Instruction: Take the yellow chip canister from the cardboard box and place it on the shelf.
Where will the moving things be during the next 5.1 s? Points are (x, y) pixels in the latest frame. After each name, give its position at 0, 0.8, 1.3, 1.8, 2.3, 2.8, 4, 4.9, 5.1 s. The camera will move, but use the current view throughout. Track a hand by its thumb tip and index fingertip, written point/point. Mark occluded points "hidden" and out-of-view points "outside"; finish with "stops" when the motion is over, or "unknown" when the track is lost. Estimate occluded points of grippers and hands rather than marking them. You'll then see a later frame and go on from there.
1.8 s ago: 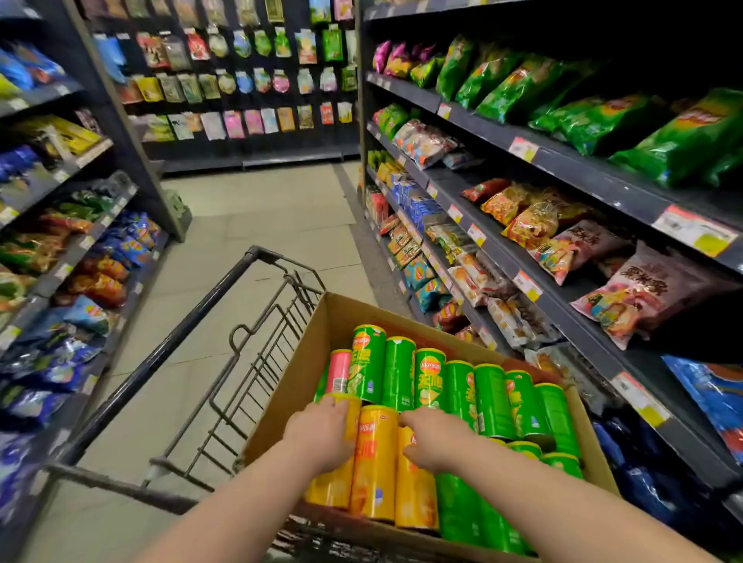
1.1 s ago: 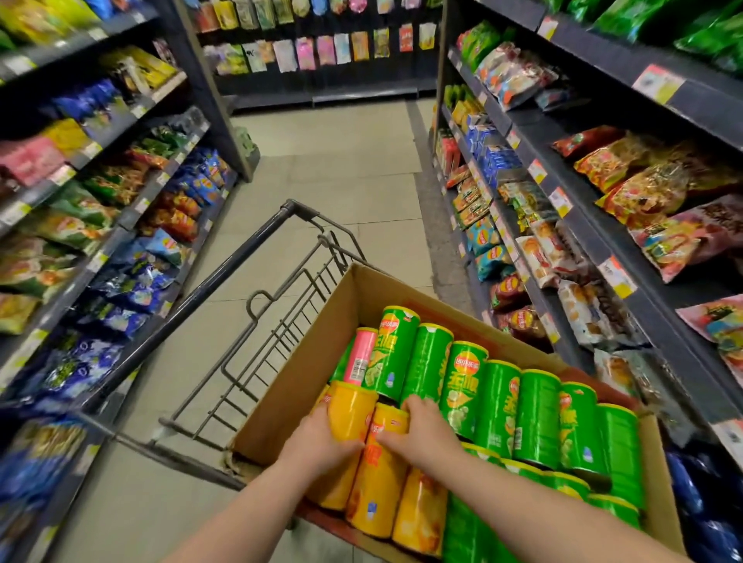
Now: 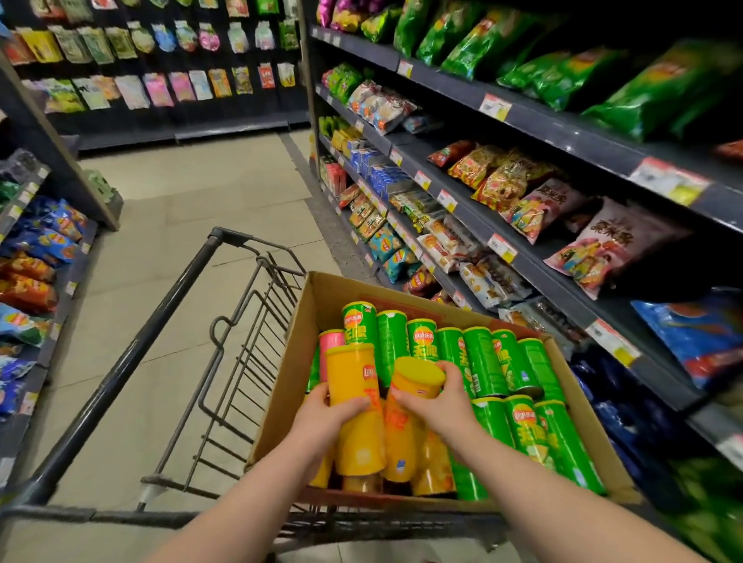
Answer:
yellow chip canister: (356, 410) (536, 426) outside outside outside outside outside outside outside
yellow chip canister: (409, 419) (623, 481) outside outside outside outside outside outside outside
left hand: (369, 399)/(349, 384) (559, 421)/(543, 394) outside outside outside outside outside outside outside
right hand: (392, 395)/(432, 359) (614, 420)/(680, 393) outside outside outside outside outside outside outside

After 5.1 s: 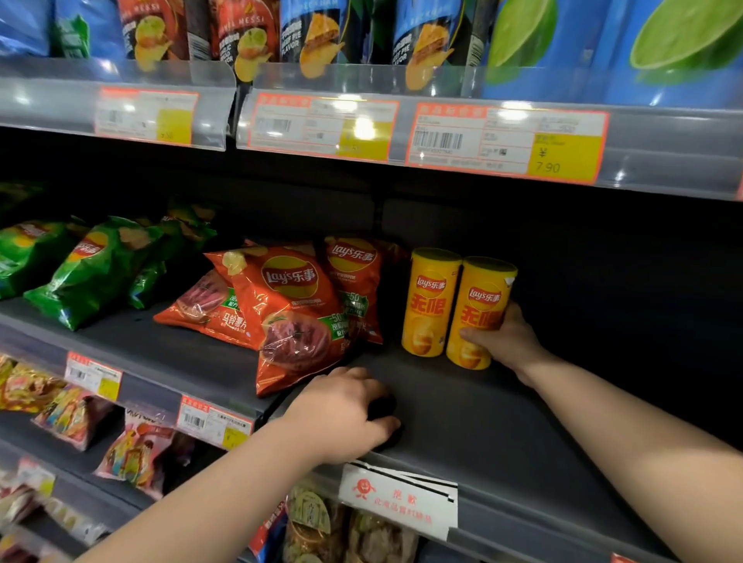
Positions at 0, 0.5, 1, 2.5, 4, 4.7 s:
left hand: (399, 413)/(394, 384) (400, 411)/(393, 387) (397, 407)/(385, 389) outside unknown
right hand: (457, 331)/(488, 299) (453, 329)/(490, 303) (456, 373)/(477, 344) outside outside unknown

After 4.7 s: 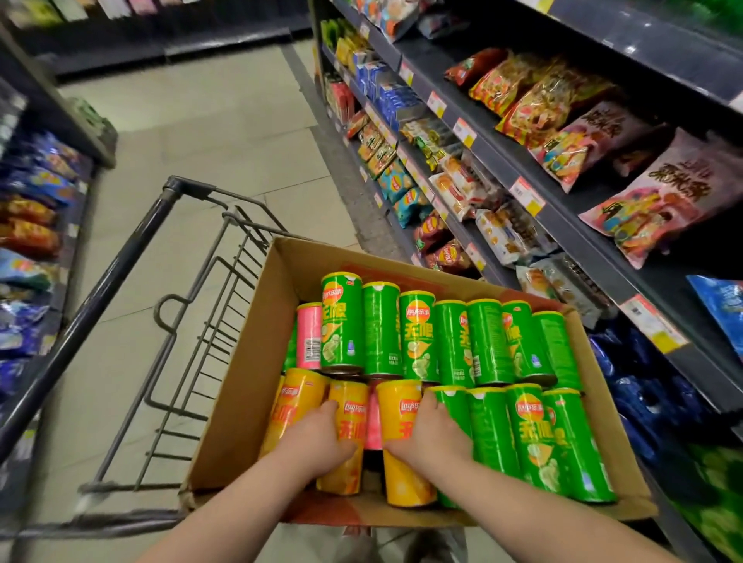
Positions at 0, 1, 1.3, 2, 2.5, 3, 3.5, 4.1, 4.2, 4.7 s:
yellow chip canister: (344, 438) (352, 439) (367, 436) (433, 450) outside outside hidden hidden hidden hidden
yellow chip canister: (405, 442) (437, 430) (448, 424) (535, 486) outside hidden hidden hidden hidden hidden
left hand: (357, 436)/(337, 398) (378, 431)/(334, 406) (399, 432)/(361, 405) (466, 456)/(437, 403) outside/(694, 512) outside unknown
right hand: (382, 437)/(423, 389) (415, 426)/(456, 384) (423, 422)/(469, 381) (507, 469)/(579, 438) outside unknown

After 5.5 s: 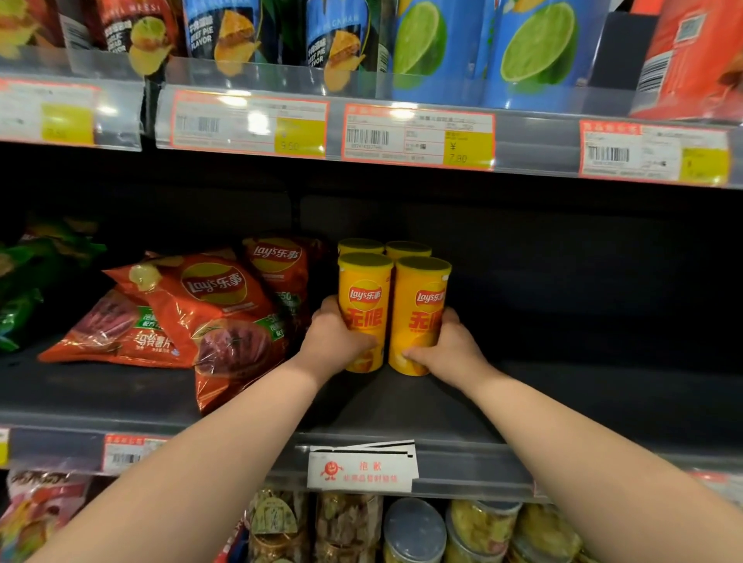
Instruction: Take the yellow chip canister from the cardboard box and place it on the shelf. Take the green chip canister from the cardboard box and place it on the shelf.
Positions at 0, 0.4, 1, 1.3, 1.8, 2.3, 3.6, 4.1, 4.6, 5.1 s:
left hand: (380, 341)/(345, 303) (382, 342)/(348, 312) (401, 402)/(373, 380) (416, 511)/(380, 476) outside unknown
right hand: (398, 351)/(427, 310) (397, 351)/(427, 311) (420, 411)/(411, 368) (427, 512)/(409, 468) outside outside unknown

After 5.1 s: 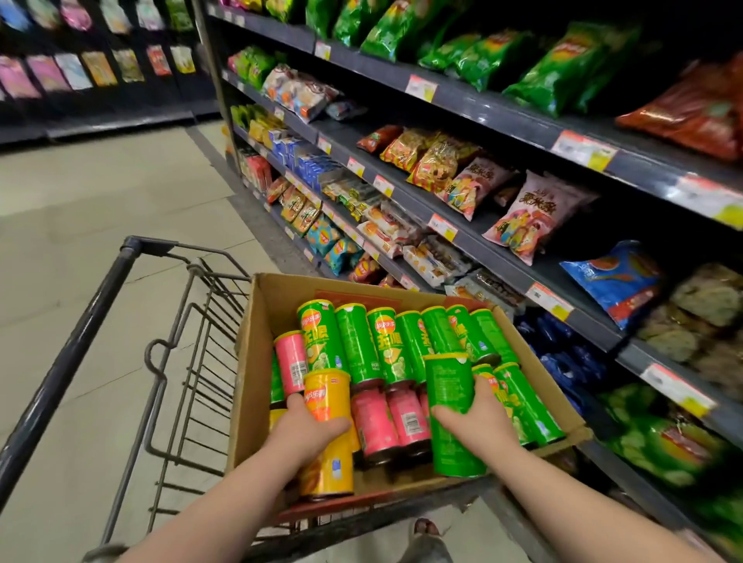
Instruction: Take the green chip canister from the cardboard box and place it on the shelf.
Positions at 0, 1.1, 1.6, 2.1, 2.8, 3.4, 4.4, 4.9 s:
yellow chip canister: (326, 433) (707, 498) outside outside outside outside outside outside
green chip canister: (454, 414) outside outside outside outside outside outside outside
left hand: (348, 418)/(304, 397) outside/(656, 416) outside outside outside outside outside outside
right hand: (432, 410)/(470, 377) outside outside outside outside outside outside outside

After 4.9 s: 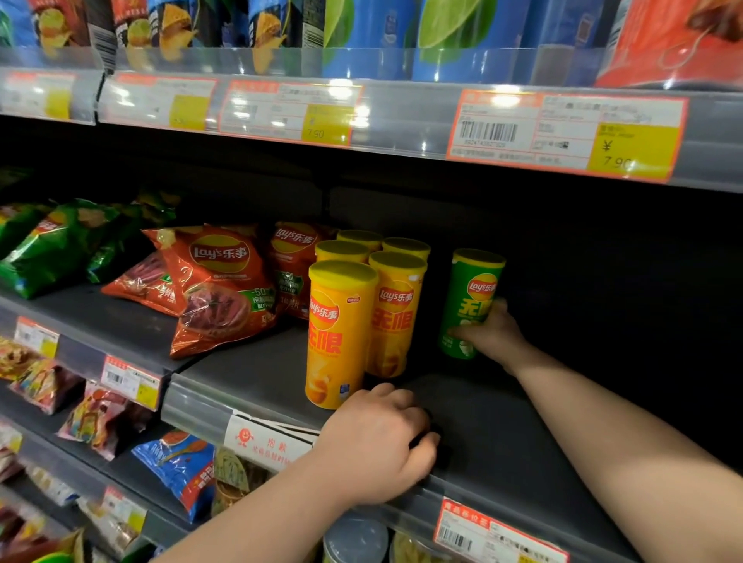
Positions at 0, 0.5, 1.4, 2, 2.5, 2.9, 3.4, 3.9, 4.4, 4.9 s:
left hand: (435, 433)/(417, 442) (437, 435)/(416, 444) (446, 502)/(442, 457) outside outside outside outside outside outside outside
right hand: (451, 335)/(481, 308) (456, 348)/(480, 322) (468, 507)/(474, 473) outside outside outside outside outside outside outside

